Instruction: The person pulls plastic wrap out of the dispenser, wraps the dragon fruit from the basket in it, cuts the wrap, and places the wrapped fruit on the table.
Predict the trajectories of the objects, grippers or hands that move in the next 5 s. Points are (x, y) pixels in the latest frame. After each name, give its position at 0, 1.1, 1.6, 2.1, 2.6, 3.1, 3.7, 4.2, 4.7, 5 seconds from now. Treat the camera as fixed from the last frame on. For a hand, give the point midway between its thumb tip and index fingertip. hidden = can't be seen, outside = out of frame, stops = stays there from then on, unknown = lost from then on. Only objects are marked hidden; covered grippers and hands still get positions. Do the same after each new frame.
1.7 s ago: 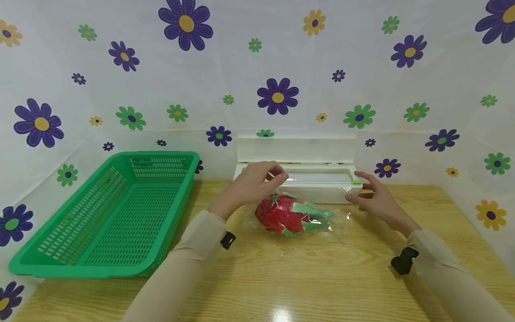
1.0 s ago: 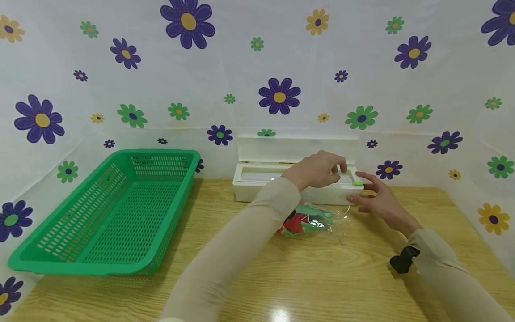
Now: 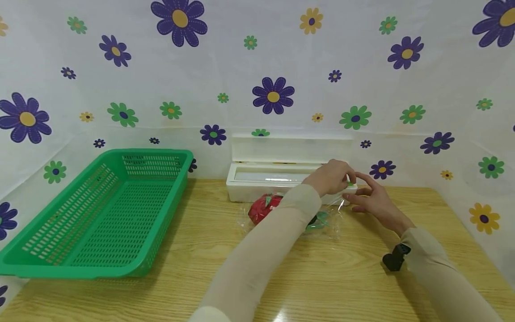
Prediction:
small green slide cutter: (351, 184) (349, 183) (348, 183) (348, 184) hidden hidden hidden (333, 183) stops
left hand: (337, 181) (336, 184) (336, 184) (335, 184) (333, 184) (332, 183) (322, 183) stops

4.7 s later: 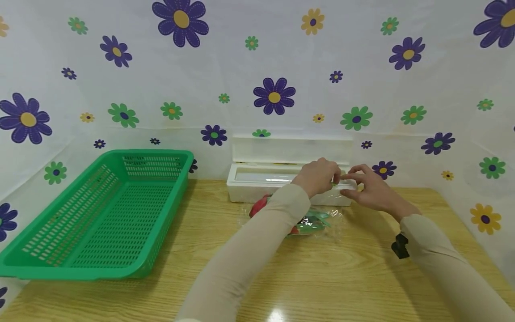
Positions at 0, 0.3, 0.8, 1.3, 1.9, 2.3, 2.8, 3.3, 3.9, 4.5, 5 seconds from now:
small green slide cutter: (332, 184) (332, 184) (330, 184) (328, 184) (328, 184) (327, 183) (327, 184) (324, 185) (322, 185) hidden hidden
left hand: (320, 183) (319, 183) (317, 183) (317, 183) (316, 183) (316, 183) (314, 184) (313, 183) (308, 185) (316, 185) (314, 185)

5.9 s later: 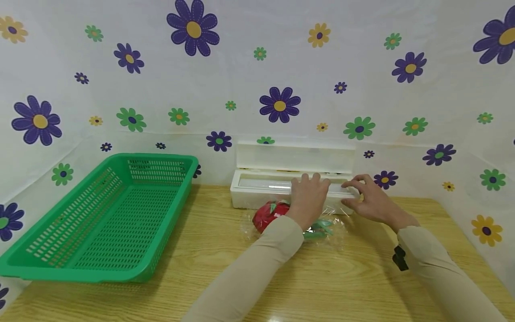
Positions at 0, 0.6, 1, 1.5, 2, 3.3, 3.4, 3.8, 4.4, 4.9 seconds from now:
left hand: (312, 190) (309, 189) (308, 188) (303, 190) (301, 190) (295, 188) stops

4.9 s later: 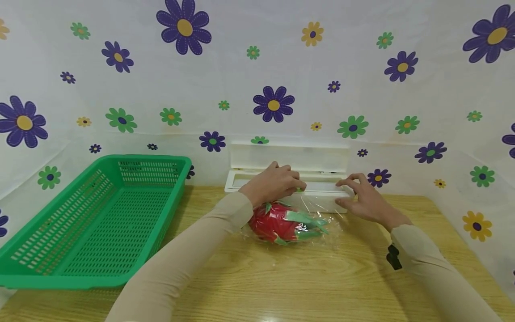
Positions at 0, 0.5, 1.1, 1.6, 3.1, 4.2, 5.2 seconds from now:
small green slide cutter: (299, 190) (298, 190) (295, 189) (294, 189) (288, 189) (284, 188) (280, 188)
left hand: (289, 189) (288, 188) (286, 188) (285, 188) (280, 189) (276, 189) (271, 189)

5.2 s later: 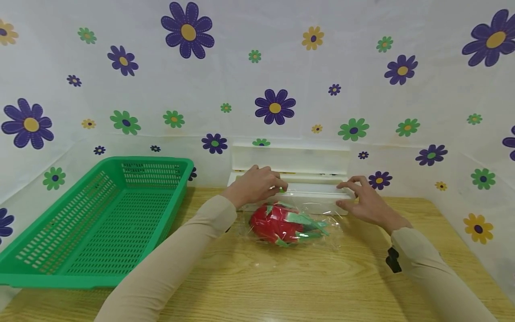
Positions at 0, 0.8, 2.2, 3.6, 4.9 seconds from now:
small green slide cutter: (281, 190) (279, 190) (274, 190) (268, 190) (266, 190)
left hand: (273, 190) (271, 190) (267, 189) (261, 190) (260, 190)

